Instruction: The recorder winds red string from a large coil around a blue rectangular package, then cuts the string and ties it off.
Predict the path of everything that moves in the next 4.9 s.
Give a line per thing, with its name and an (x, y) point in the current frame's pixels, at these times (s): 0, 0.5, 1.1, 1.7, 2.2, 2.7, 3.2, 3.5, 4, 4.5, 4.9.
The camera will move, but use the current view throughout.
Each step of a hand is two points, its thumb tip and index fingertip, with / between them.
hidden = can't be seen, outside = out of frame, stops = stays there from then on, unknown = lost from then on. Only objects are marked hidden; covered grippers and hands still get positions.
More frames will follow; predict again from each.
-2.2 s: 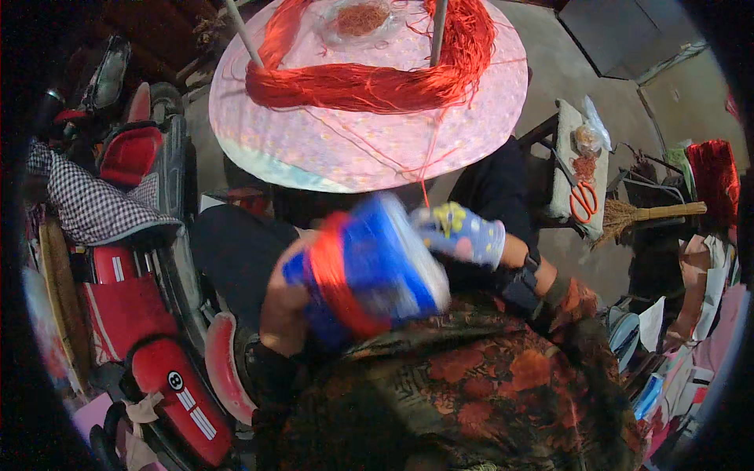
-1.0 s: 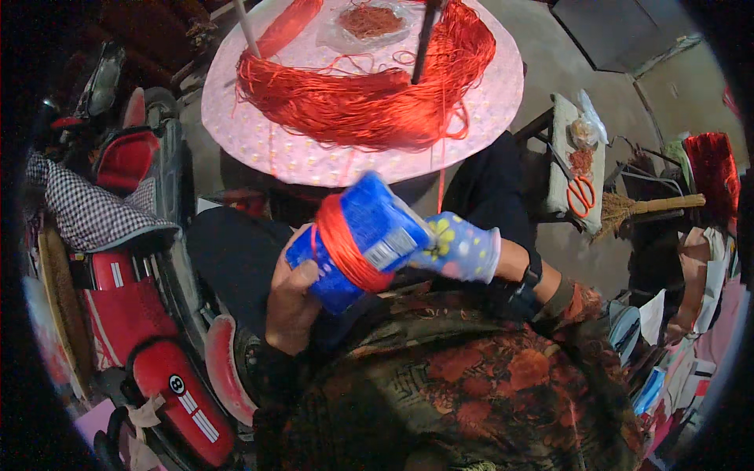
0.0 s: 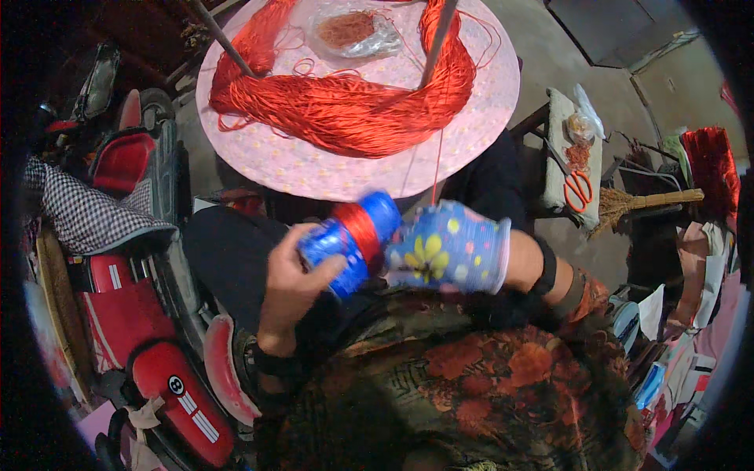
blue rectangular package: (351, 244) (314, 216) (315, 219) (334, 222) (331, 283) (372, 318) (386, 303) (338, 217) (336, 252) (368, 324) (361, 260)
length of red string: (360, 234) (302, 234) (304, 229) (331, 221) (278, 292) (346, 314) (381, 300) (333, 219) (300, 272) (350, 311) (375, 242)
left hand: (337, 263)/(327, 233) (266, 246)/(291, 209) (278, 256)/(289, 211) (314, 251)/(310, 224) (281, 289)/(315, 243) (325, 290)/(340, 256) (348, 310)/(355, 261) (311, 243)/(312, 213) (266, 273)/(312, 233) (325, 309)/(347, 266) (350, 271)/(342, 242)
right hand: (401, 278)/(409, 267) (398, 269)/(398, 259) (408, 265)/(406, 262) (409, 278)/(410, 273) (403, 259)/(398, 264) (400, 243)/(397, 240) (400, 216)/(396, 211) (398, 275)/(401, 266) (406, 227)/(397, 227) (408, 202)/(406, 200) (404, 278)/(409, 263)

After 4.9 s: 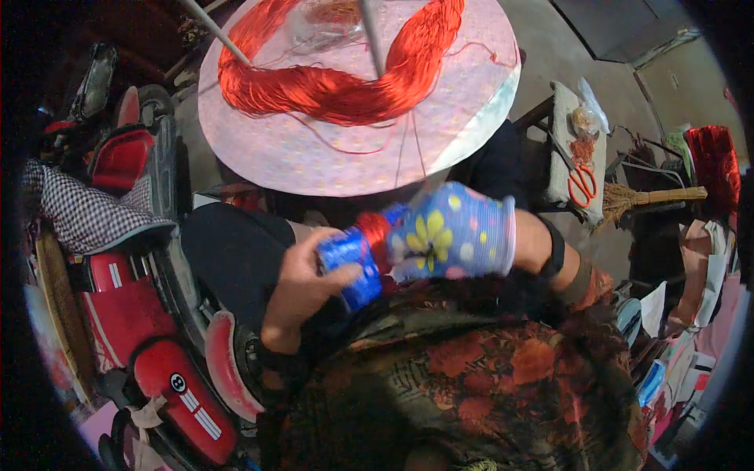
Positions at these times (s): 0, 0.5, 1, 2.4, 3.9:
blue rectangular package: (363, 257) (318, 216) (340, 214) (350, 239) (390, 282)
length of red string: (377, 238) (310, 221) (334, 218) (356, 231) (394, 278)
pink turntable with large red string coil: (358, 57) (354, 59) (353, 68) (346, 89) (349, 87)
left hand: (352, 268)/(343, 238) (295, 251)/(300, 219) (300, 239)/(313, 212) (334, 255)/(328, 229) (351, 281)/(358, 247)
right hand: (407, 276)/(412, 260) (424, 283)/(414, 273) (408, 248)/(405, 245) (407, 277)/(412, 259) (400, 208)/(399, 199)

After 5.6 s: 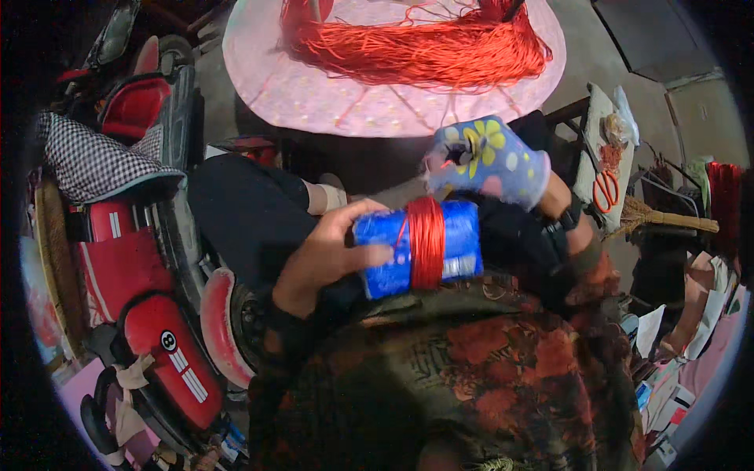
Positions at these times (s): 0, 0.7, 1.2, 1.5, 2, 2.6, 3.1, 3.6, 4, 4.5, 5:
blue rectangular package: (418, 247) (406, 274) (407, 234) (387, 204) (421, 250) (407, 240) (372, 183) (374, 174) (400, 239) (419, 248) (388, 207)
length of red string: (425, 243) (401, 270) (418, 228) (370, 210) (430, 246) (419, 236) (380, 176) (371, 174) (390, 239) (428, 246) (403, 195)
left hand: (386, 252)/(391, 215) (362, 277)/(382, 221) (387, 232)/(386, 206) (324, 210)/(361, 175) (393, 253)/(397, 222) (385, 235)/(387, 208) (352, 193)/(347, 173) (340, 188)/(351, 169) (351, 241)/(367, 200) (392, 252)/(399, 219) (378, 216)/(370, 193)
right hand: (435, 176)/(436, 172) (442, 157)/(440, 154) (435, 211)/(445, 195) (445, 182)/(432, 176) (431, 186)/(435, 174) (428, 200)/(439, 189) (441, 243)/(450, 232) (438, 243)/(434, 237) (431, 182)/(425, 177) (435, 189)/(436, 179) (442, 238)/(455, 220)

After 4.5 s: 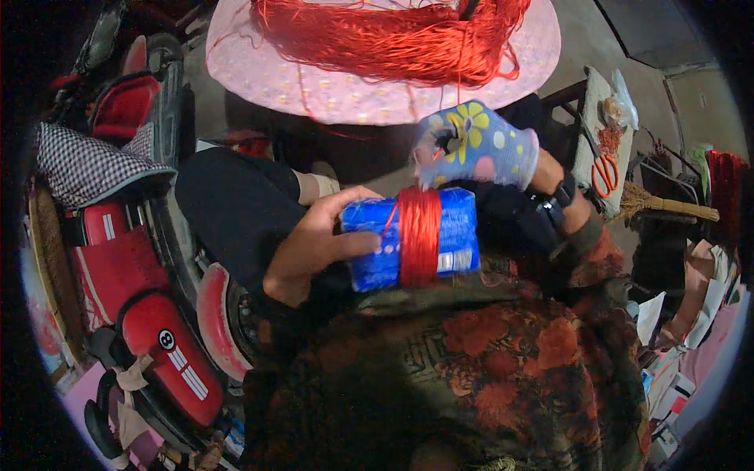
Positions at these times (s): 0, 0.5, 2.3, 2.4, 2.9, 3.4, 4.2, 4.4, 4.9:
blue rectangular package: (410, 238) (376, 196) (390, 225) (409, 252) (368, 190) (372, 205) (341, 154) (376, 196) (344, 167)
length of red string: (418, 235) (391, 183) (405, 216) (418, 248) (381, 182) (347, 213) (337, 156) (393, 181) (318, 191)
pink turntable with large red string coil: (383, 24) (375, 27) (368, 26) (369, 24) (376, 28) (369, 18) (375, 23) stops
left hand: (381, 243)/(388, 207) (366, 206)/(358, 182) (371, 221)/(370, 192) (374, 252)/(383, 216) (340, 196)/(343, 174) (290, 218)/(326, 172) (299, 188)/(321, 154) (359, 207)/(357, 180) (298, 225)/(303, 178)
right hand: (423, 175)/(425, 165) (433, 226)/(446, 207) (433, 222)/(440, 201) (429, 183)/(435, 169) (430, 220)/(429, 205) (437, 211)/(430, 203) (435, 209)/(433, 197) (432, 222)/(441, 205) (430, 210)/(433, 203)

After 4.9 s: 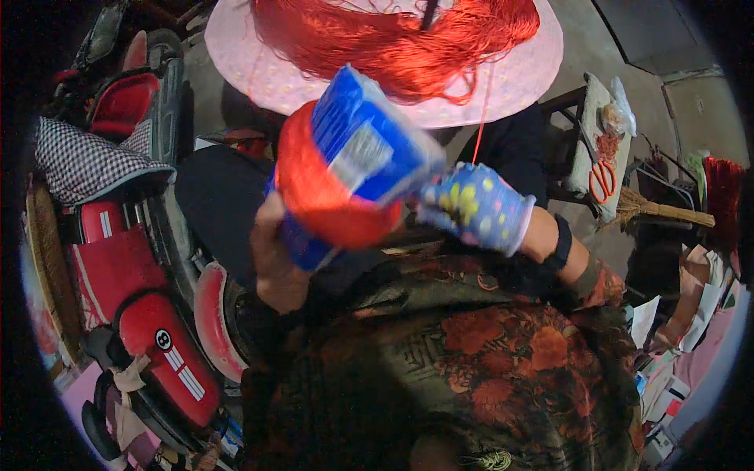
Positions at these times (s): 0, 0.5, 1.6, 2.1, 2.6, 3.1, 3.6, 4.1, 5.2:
blue rectangular package: (348, 168) (384, 247) (412, 239) (377, 194) (372, 177) (353, 167) (400, 245) (410, 229) (375, 183)
length of red string: (320, 192) (352, 248) (425, 238) (393, 182) (380, 170) (334, 186) (393, 244) (419, 225) (383, 177)
pink turntable with large red string coil: (384, 26) (382, 30) (381, 35) (379, 33) (381, 33) (382, 28) (387, 22) (386, 36) (380, 45)
left hand: (301, 226)/(306, 179) (330, 239)/(344, 186) (385, 232)/(388, 206) (358, 204)/(355, 178) (343, 187)/(345, 170) (289, 194)/(318, 152) (343, 231)/(368, 194) (376, 224)/(384, 202) (345, 189)/(347, 171)
right hand: (431, 212)/(433, 205) (438, 155)/(432, 155) (435, 205)/(440, 187) (440, 222)/(442, 212) (443, 245)/(435, 233) (440, 213)/(432, 209) (437, 179)/(434, 178) (433, 172)/(431, 164) (455, 255)/(449, 246)

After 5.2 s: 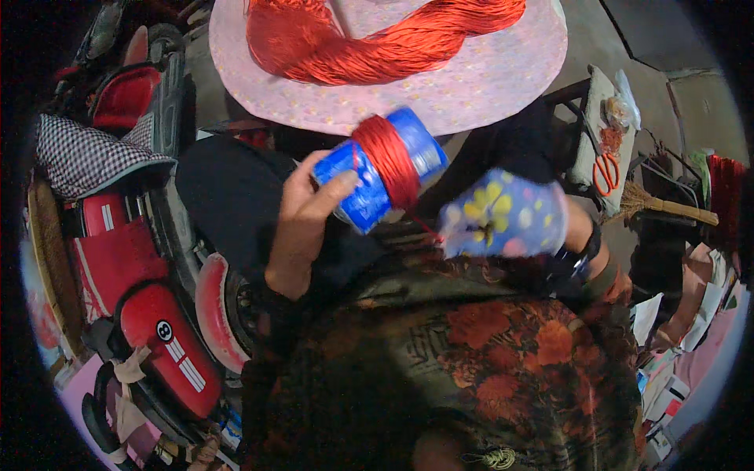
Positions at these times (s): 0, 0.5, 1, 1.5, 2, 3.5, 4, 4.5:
blue rectangular package: (379, 168) (374, 159) (322, 127) (410, 218) (428, 252) (353, 181) (360, 164) (423, 194)
length of red string: (388, 161) (380, 150) (322, 122) (429, 209) (428, 251) (350, 187) (358, 161) (421, 185)
pink turntable with large red string coil: (388, 29) (392, 13) stops
left hand: (348, 173)/(351, 155) (346, 171)/(348, 156) (279, 156)/(301, 127) (390, 224)/(389, 172) (391, 273)/(405, 191) (283, 163)/(334, 138) (304, 156)/(335, 135) (378, 204)/(380, 165)
right hand: (458, 244)/(453, 235) (455, 230)/(457, 226) (497, 220)/(491, 213) (458, 191)/(454, 172) (424, 195)/(422, 182) (421, 155)/(419, 158) (444, 149)/(451, 103) (453, 218)/(463, 121)

